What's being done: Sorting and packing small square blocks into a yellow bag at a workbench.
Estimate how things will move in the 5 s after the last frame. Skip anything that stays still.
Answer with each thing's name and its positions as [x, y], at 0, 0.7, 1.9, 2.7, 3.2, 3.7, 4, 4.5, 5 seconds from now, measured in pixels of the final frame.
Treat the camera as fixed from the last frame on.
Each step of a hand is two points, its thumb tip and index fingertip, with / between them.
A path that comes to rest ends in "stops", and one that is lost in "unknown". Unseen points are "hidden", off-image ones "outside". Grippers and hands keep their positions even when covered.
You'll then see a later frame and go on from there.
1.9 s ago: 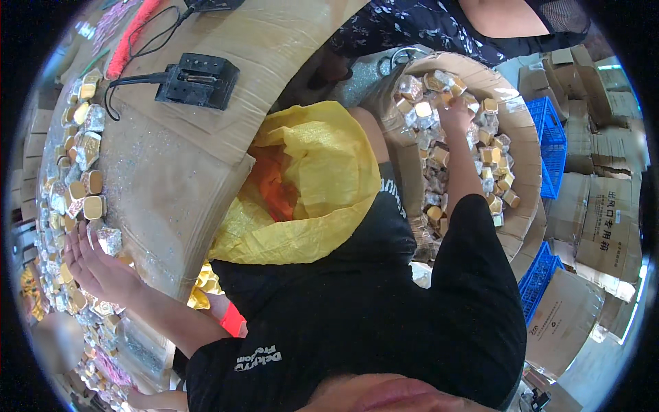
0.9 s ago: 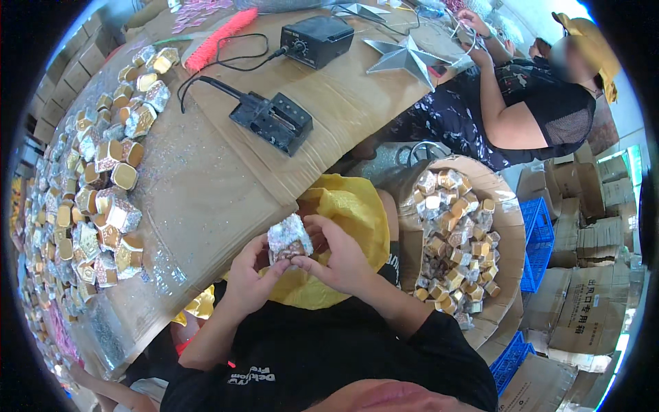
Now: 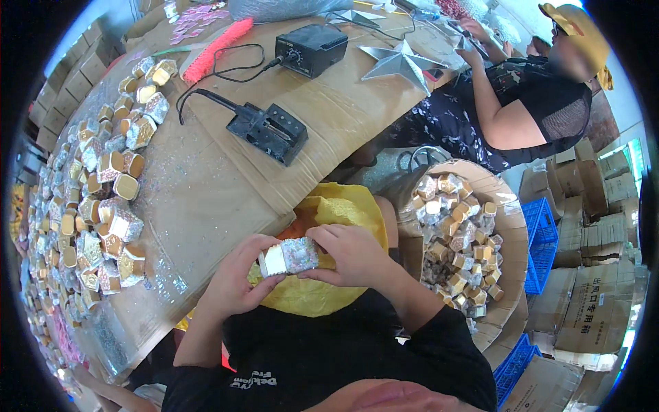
gold house ornament with glitter roof: hidden hidden [440, 251] [283, 267] [284, 269] [283, 277] [285, 261] [183, 242] hidden
left hand: [278, 277]/[276, 245] [278, 267]/[279, 232] [126, 205]/[117, 184] [275, 281]/[274, 264] [282, 276]/[275, 266] [279, 290]/[268, 269] [281, 279]/[268, 247] [174, 265]/[167, 220] [106, 228]/[134, 210]
right hand: [306, 275]/[312, 240] [308, 266]/[321, 239] [439, 258]/[448, 248] [297, 281]/[305, 259] [296, 286]/[315, 277] [315, 274]/[323, 266] [317, 260]/[318, 252] [328, 250]/[327, 237] [426, 212]/[434, 210]

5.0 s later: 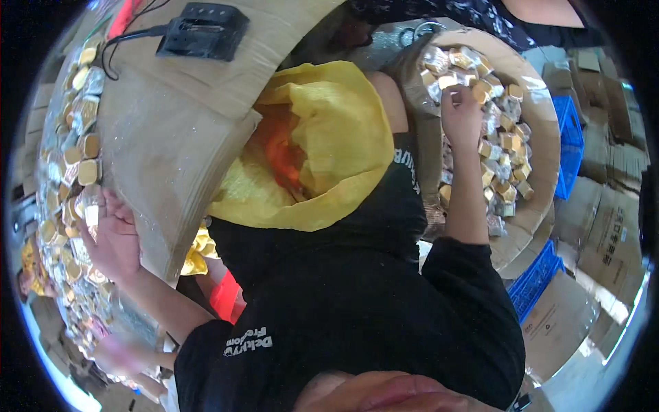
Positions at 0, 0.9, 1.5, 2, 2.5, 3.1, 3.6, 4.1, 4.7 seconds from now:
gold house ornament with glitter roof: hidden [442, 69] [281, 180] [268, 173] [271, 186] [85, 198] hidden hidden hidden
gold house ornament with glitter roof: hidden hidden hidden hidden hidden hidden hidden [449, 108] [278, 178]
left hand: [82, 222]/[101, 186] [246, 170]/[260, 146] [288, 202]/[273, 184] [271, 180]/[254, 173] [276, 208]/[262, 187] [87, 234]/[103, 182] [127, 179]/[146, 160] [138, 187]/[151, 166] [289, 202]/[269, 167]
right hand: [442, 92]/[452, 91] [440, 96]/[453, 80] [308, 197]/[311, 166] [303, 193]/[327, 187] [318, 138]/[319, 146] [442, 90]/[441, 88] [430, 135]/[438, 129] [447, 112]/[459, 110] [311, 181]/[302, 160]

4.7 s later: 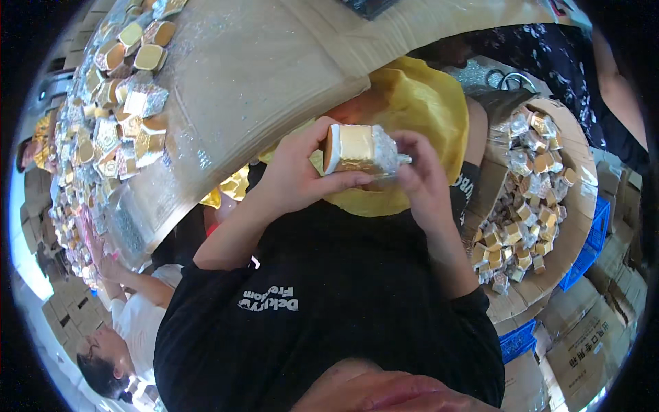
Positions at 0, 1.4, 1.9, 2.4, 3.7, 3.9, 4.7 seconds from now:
gold house ornament with glitter roof: [360, 150] [295, 137] hidden hidden hidden hidden hidden
gold house ornament with glitter roof: hidden hidden hidden [509, 135] [321, 160] [294, 144] hidden
left hand: [361, 178]/[353, 135] [274, 163]/[293, 108] [86, 144]/[116, 87] [177, 96]/[192, 73] [303, 174]/[324, 146] [233, 149]/[272, 114] [203, 79]/[247, 74]
right hand: [397, 168]/[389, 143] [427, 134]/[411, 142] [516, 144]/[523, 152] [504, 150]/[523, 149] [397, 157]/[407, 156] [449, 143]/[448, 148] [501, 154]/[509, 158]

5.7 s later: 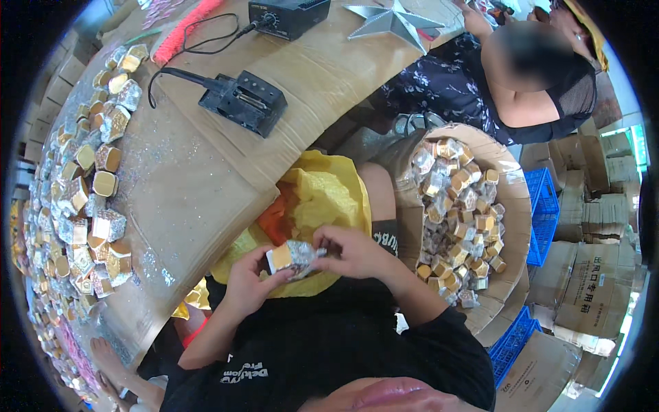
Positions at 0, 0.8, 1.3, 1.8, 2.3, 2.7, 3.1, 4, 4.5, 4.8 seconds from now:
gold house ornament with glitter roof: [292, 259] [271, 251] [249, 248] [172, 213] hidden hidden hidden hidden hidden hidden
gold house ornament with glitter roof: hidden hidden hidden hidden hidden hidden hidden hidden [376, 203] [298, 230]
left hand: [290, 272]/[281, 248] [277, 262]/[266, 247] [233, 269]/[232, 233] [158, 243]/[153, 196] [85, 225]/[98, 201] [135, 214]/[148, 194] [191, 233]/[187, 221] [105, 199]/[124, 181] [311, 231]/[315, 212] [295, 249]/[288, 220]
right hand: [315, 260]/[319, 245] [307, 263]/[323, 259] [324, 252]/[333, 245] [349, 241]/[354, 240] [402, 189]/[401, 191] [416, 165]/[433, 154] [424, 174]/[450, 155] [454, 175]/[473, 188] [375, 227]/[371, 194] [311, 256]/[315, 216]

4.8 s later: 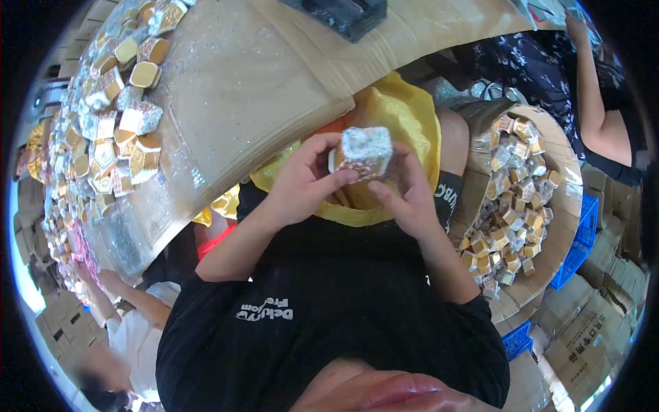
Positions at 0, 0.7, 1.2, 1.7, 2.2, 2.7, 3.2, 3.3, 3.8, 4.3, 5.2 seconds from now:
gold house ornament with glitter roof: hidden hidden [517, 155] [365, 169] [325, 182] [333, 177] [332, 176] [322, 163] [324, 167] [324, 167] hidden
left hand: [355, 174]/[354, 140] [127, 124]/[147, 99] [147, 104]/[171, 83] [363, 194]/[360, 153] [332, 204]/[327, 158] [334, 194]/[322, 170] [336, 187]/[319, 168] [330, 177]/[312, 161] [328, 181]/[317, 166] [329, 186]/[315, 163] [74, 98]/[74, 88]
right hand: [370, 186]/[384, 145] [506, 142]/[515, 146] [503, 151]/[511, 164] [356, 198]/[371, 153] [344, 205]/[357, 183] [350, 197]/[362, 182] [348, 193]/[364, 186] [343, 195]/[359, 189] [359, 181]/[369, 167] [367, 178]/[376, 160] [466, 138]/[460, 136]

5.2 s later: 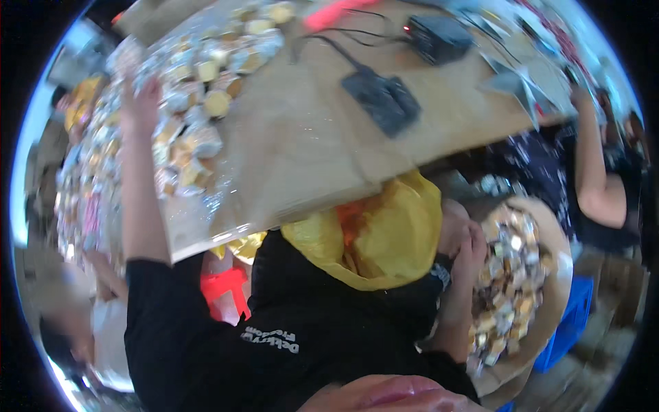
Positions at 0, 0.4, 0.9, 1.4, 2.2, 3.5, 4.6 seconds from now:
gold house ornament with glitter roof: hidden hidden hidden [498, 228] [380, 216] [352, 245] [347, 242]
left hand: [147, 87]/[148, 77] [166, 110]/[180, 103] [197, 146]/[223, 141] [378, 244]/[384, 239] [382, 241]/[378, 209] [347, 257]/[361, 226] [343, 246]/[356, 225]
right hand: [467, 227]/[462, 224] [490, 239]/[503, 242] [495, 214]/[507, 220] [506, 226]/[498, 226] [396, 215]/[405, 203] [352, 264]/[365, 229] [372, 257]/[384, 232]

